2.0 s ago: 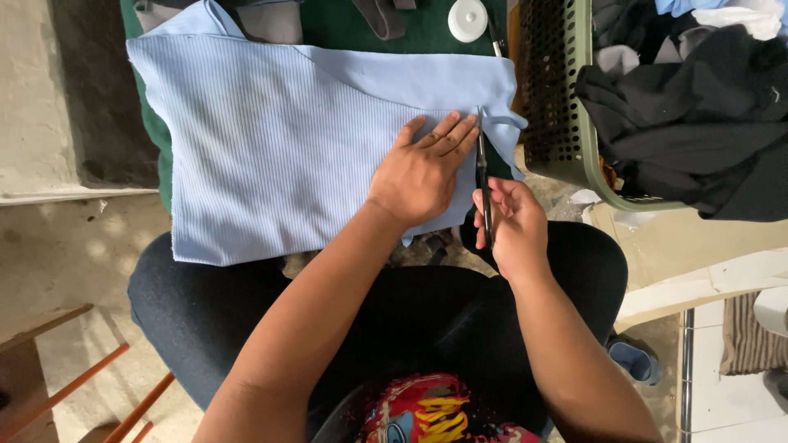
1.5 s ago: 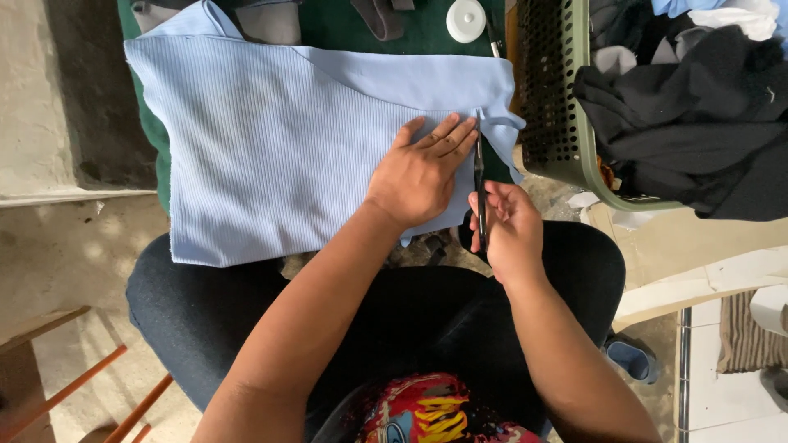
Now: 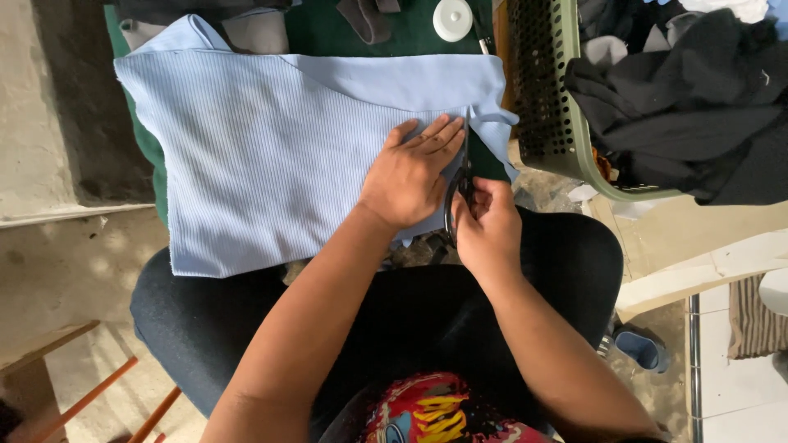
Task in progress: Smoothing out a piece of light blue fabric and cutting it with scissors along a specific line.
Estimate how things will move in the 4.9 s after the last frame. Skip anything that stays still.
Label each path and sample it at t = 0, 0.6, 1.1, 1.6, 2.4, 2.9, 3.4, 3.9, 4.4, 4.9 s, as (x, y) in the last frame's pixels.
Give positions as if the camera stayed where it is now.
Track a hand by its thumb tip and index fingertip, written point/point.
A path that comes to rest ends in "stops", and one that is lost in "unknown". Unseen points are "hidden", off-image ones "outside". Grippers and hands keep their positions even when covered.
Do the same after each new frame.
black-handled scissors: (464, 178) (465, 178) (466, 179) (477, 176) (477, 174) (478, 175) (476, 175) (476, 175) (480, 176) (481, 169)
right hand: (455, 194)/(475, 182) (456, 190)/(474, 182) (461, 189)/(476, 182) (474, 189)/(479, 184) (471, 186)/(478, 183) (471, 188)/(478, 182) (470, 187)/(477, 182) (469, 187)/(478, 180) (478, 187)/(480, 186) (474, 176)/(483, 176)

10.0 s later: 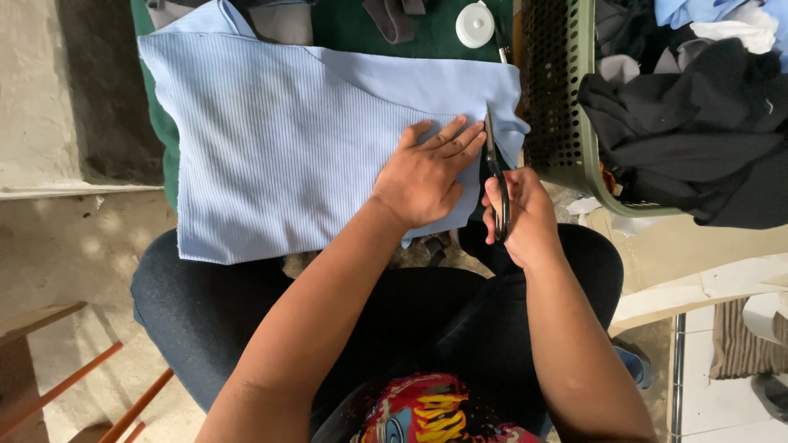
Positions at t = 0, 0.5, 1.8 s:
black-handled scissors: (495, 170) (496, 169) (537, 194)
left hand: (454, 180)/(484, 132) (454, 180)/(485, 132) (470, 187)/(489, 140)
right hand: (490, 176)/(493, 184) (491, 176)/(494, 184) (521, 206)/(521, 177)

